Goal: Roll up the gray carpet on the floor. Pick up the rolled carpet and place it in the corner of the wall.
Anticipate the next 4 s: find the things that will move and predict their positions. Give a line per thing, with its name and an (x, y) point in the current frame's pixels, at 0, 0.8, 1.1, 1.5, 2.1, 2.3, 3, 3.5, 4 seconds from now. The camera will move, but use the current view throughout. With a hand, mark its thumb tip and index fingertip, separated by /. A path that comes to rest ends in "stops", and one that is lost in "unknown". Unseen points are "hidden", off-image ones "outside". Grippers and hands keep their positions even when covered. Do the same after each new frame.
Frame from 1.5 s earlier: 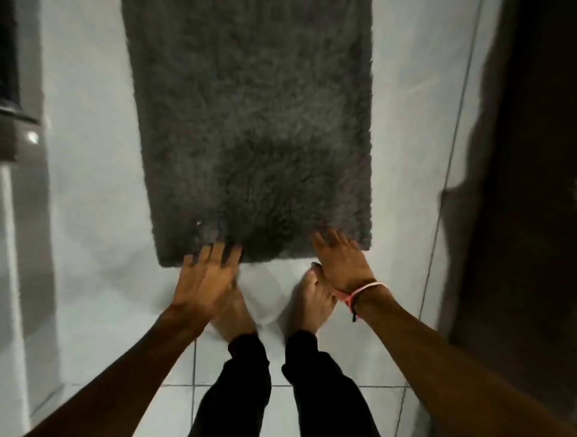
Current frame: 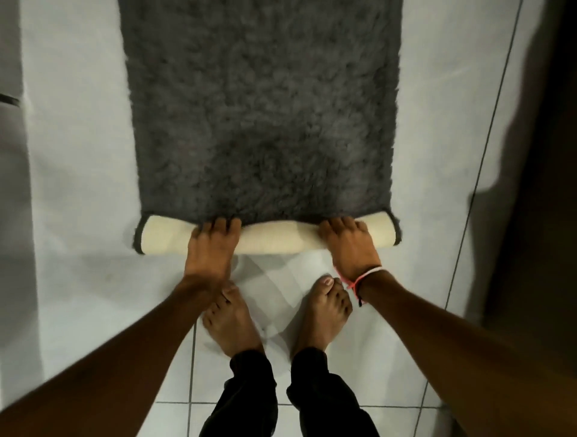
gray shaggy carpet with cream backing: (263, 131) (264, 142) (262, 160) (261, 139) (261, 175) (256, 164) (259, 217) (261, 186) (278, 79)
left hand: (226, 256)/(233, 221) (214, 251)/(227, 207) (229, 295)/(229, 255) (217, 241)/(224, 191) (225, 278)/(235, 234) (221, 259)/(227, 209) (212, 255)/(228, 201) (233, 234)/(229, 156) (219, 164)/(203, 98)
right hand: (330, 247)/(323, 227) (308, 250)/(311, 207) (315, 288)/(314, 248) (305, 220)/(314, 192) (308, 270)/(303, 225) (310, 232)/(309, 193) (317, 242)/(309, 200) (369, 191)/(388, 191) (398, 3)/(399, 48)

